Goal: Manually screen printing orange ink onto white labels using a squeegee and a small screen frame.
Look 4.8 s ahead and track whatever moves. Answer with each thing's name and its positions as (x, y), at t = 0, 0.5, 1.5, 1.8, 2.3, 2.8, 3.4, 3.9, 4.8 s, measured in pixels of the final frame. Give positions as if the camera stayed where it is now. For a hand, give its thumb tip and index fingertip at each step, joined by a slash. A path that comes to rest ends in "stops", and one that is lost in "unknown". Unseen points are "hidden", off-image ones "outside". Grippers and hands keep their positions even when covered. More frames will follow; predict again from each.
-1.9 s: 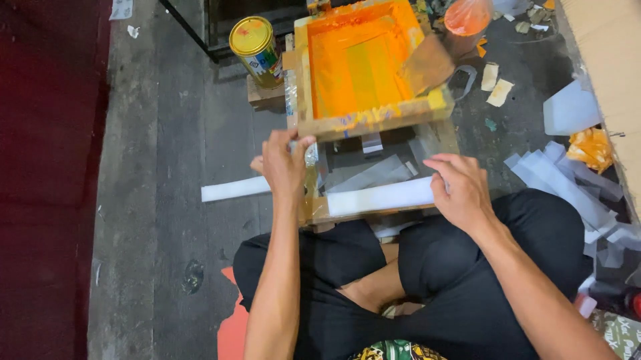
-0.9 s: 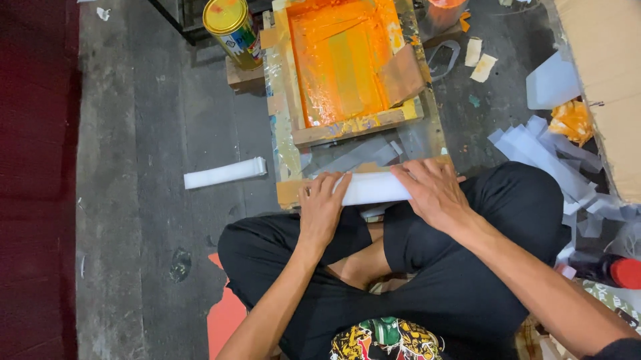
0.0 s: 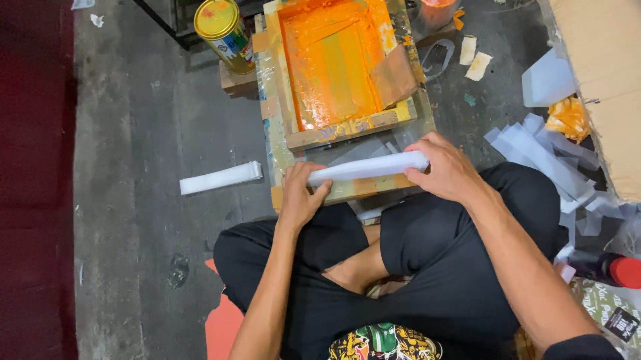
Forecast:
wooden squeegee: (395, 76) (395, 76) (395, 76) (395, 76) (395, 76) (395, 76) (395, 62) (337, 39) (355, 110)
left hand: (330, 180)/(326, 169) (325, 181)/(326, 173) (338, 189)/(323, 164) (347, 183)/(335, 162) (347, 188)/(332, 162) (314, 173)/(312, 157) (305, 95)/(283, 84) (290, 65)/(286, 74) (303, 125)/(287, 112)
right hand: (406, 173)/(409, 153) (412, 164)/(407, 152) (405, 178)/(409, 139) (417, 169)/(414, 146) (419, 163)/(415, 147) (421, 154)/(419, 146) (403, 76)/(420, 68) (346, 55)/(342, 41) (362, 119)/(358, 107)

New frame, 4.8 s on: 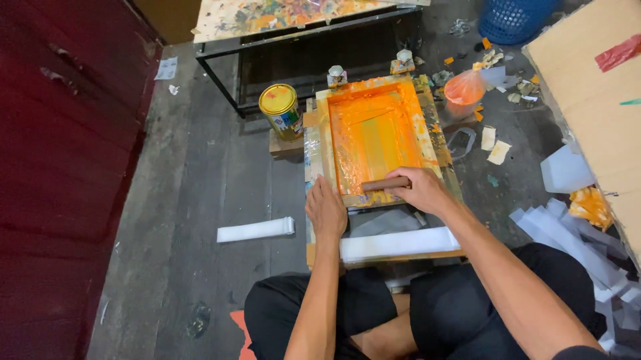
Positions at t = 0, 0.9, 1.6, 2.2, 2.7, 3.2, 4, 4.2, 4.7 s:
wooden squeegee: (387, 184) (387, 190) (374, 123) (379, 145) (383, 185) (377, 191) (368, 123) (372, 113) (387, 168)
left hand: (335, 189)/(321, 176) (333, 199)/(320, 187) (353, 142)/(360, 133) (361, 162)/(364, 153) (364, 197)/(363, 193) (362, 200)/(360, 196) (352, 138)/(358, 130) (353, 133)/(357, 121) (365, 185)/(369, 177)
right hand: (391, 191)/(388, 180) (389, 198)/(387, 190) (390, 138)/(381, 128) (397, 158)/(386, 152) (395, 193)/(399, 191) (388, 196)/(398, 196) (391, 136)/(381, 126) (391, 127)/(384, 117) (400, 176)/(397, 170)

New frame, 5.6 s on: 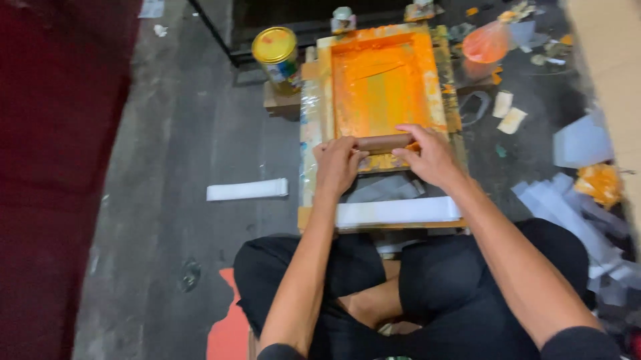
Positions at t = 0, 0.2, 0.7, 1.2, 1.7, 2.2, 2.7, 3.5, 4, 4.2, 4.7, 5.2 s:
wooden squeegee: (384, 143) (375, 146) (374, 81) (380, 100) (376, 149) (374, 150) (377, 139) (372, 91) (379, 148) (380, 151) (378, 152) (375, 144)
left hand: (365, 156)/(360, 150) (355, 157)/(354, 150) (351, 88)/(356, 76) (355, 105)/(363, 93) (358, 162)/(357, 154) (359, 162)/(353, 160) (360, 151)/(359, 148) (345, 96)/(355, 85) (353, 156)/(361, 149) (357, 163)/(361, 156) (356, 163)/(358, 157) (351, 150)/(356, 140)
right hand: (393, 155)/(396, 129) (388, 154)/(389, 143) (389, 80)/(388, 73) (399, 100)/(391, 93) (392, 154)/(399, 152) (387, 162)/(401, 157) (393, 147)/(398, 136) (390, 89)/(382, 80) (396, 153)/(395, 144) (395, 159)/(400, 152) (389, 158)/(397, 153) (398, 144)/(390, 135)

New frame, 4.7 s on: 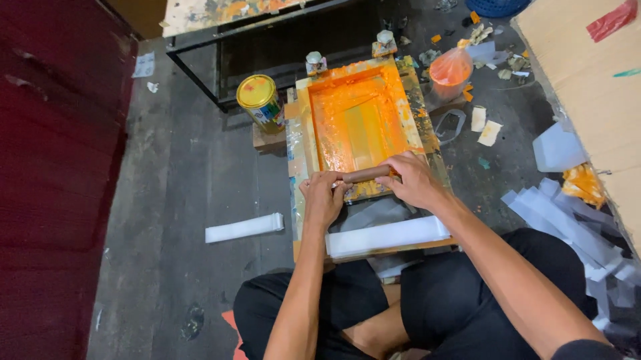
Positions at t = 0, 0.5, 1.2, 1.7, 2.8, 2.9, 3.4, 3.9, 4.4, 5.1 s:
wooden squeegee: (366, 174) (363, 170) (358, 120) (365, 181) (361, 149) (357, 132) (359, 130) (364, 178) (368, 175) (407, 140)
left hand: (346, 187)/(348, 181) (340, 174)/(343, 165) (336, 120)/(339, 109) (344, 189)/(349, 181) (343, 153)/(345, 145) (339, 132)/(341, 123) (335, 128)/(344, 118) (341, 187)/(350, 177) (342, 180)/(325, 160) (329, 165)/(310, 152)
right hand: (376, 179)/(382, 174) (382, 166)/(374, 158) (374, 113)/(367, 104) (383, 179)/(384, 175) (379, 143)/(369, 134) (374, 125)/(364, 116) (375, 124)/(368, 117) (383, 180)/(383, 175) (371, 179)/(374, 174) (401, 147)/(416, 154)

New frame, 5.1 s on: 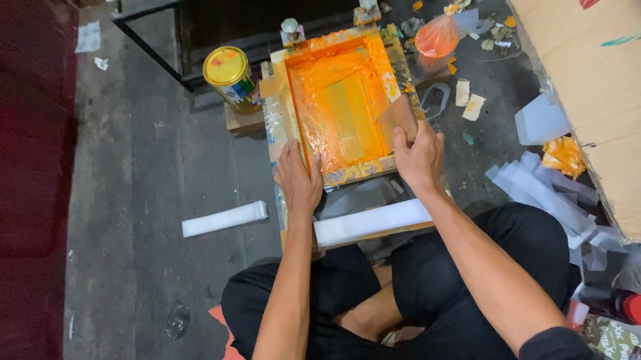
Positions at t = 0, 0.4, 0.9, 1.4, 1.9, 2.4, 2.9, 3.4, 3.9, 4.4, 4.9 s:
wooden screen frame with orange ink: (340, 104) (340, 110) (340, 88) (334, 79) (348, 102) (333, 106) stops
stack of white label strips: (375, 222) (375, 222) (375, 222) (375, 222) (375, 222) (375, 222) (375, 222) (375, 222) (375, 222) (375, 222) (360, 216)
translucent white label strip: hidden hidden (347, 166) (347, 166) (371, 221) (348, 216) (248, 222) (208, 205) (225, 202) (198, 209) hidden
left hand: (318, 152)/(296, 139) (325, 194)/(293, 159) (304, 150)/(250, 123) (291, 123)/(238, 98) (324, 181)/(279, 135) (308, 177)/(301, 163) (249, 231)/(250, 225) (180, 213)/(173, 205) (196, 207)/(187, 201) (233, 199)/(223, 188) (340, 228)/(323, 205)
right hand: (395, 130)/(410, 137) (399, 136)/(424, 126) (370, 197)/(367, 192) (361, 190)/(359, 190) (408, 201)/(408, 190) (390, 191)/(386, 185) (293, 191)/(289, 186) (248, 188)/(245, 186) (265, 192)/(268, 188) (255, 194)/(257, 194) (377, 206)/(376, 198)

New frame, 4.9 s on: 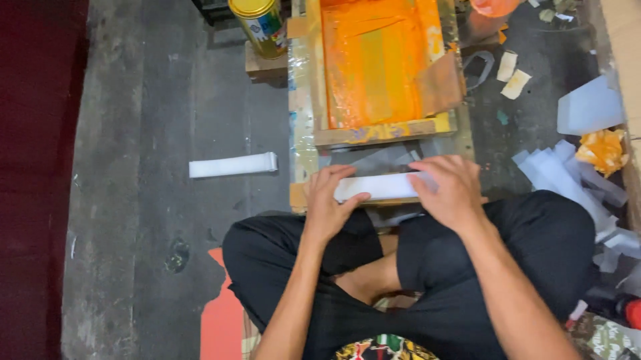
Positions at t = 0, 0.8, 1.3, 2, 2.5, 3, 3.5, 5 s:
wooden screen frame with orange ink: (378, 58) (378, 58) (378, 58) (378, 58) (378, 58) (378, 58) (378, 58) (389, 23)
stack of white label strips: (391, 186) (398, 189) (403, 192) stops
translucent white label strip: hidden (396, 187) (407, 167) (397, 165) (395, 171) (414, 189) (410, 181) (385, 104)
left hand: (371, 195)/(356, 169) (375, 198)/(358, 172) (372, 200)/(354, 172) (376, 186)/(369, 179) (330, 174)/(325, 158) (349, 198)/(357, 196) (314, 171)/(321, 172) (311, 68)/(302, 63)
right hand: (412, 178)/(412, 169) (407, 182)/(410, 181) (437, 165)/(435, 165) (419, 171)/(419, 170) (421, 174)/(420, 171) (445, 186)/(446, 173) (476, 186)/(474, 160) (382, 153)/(378, 140)

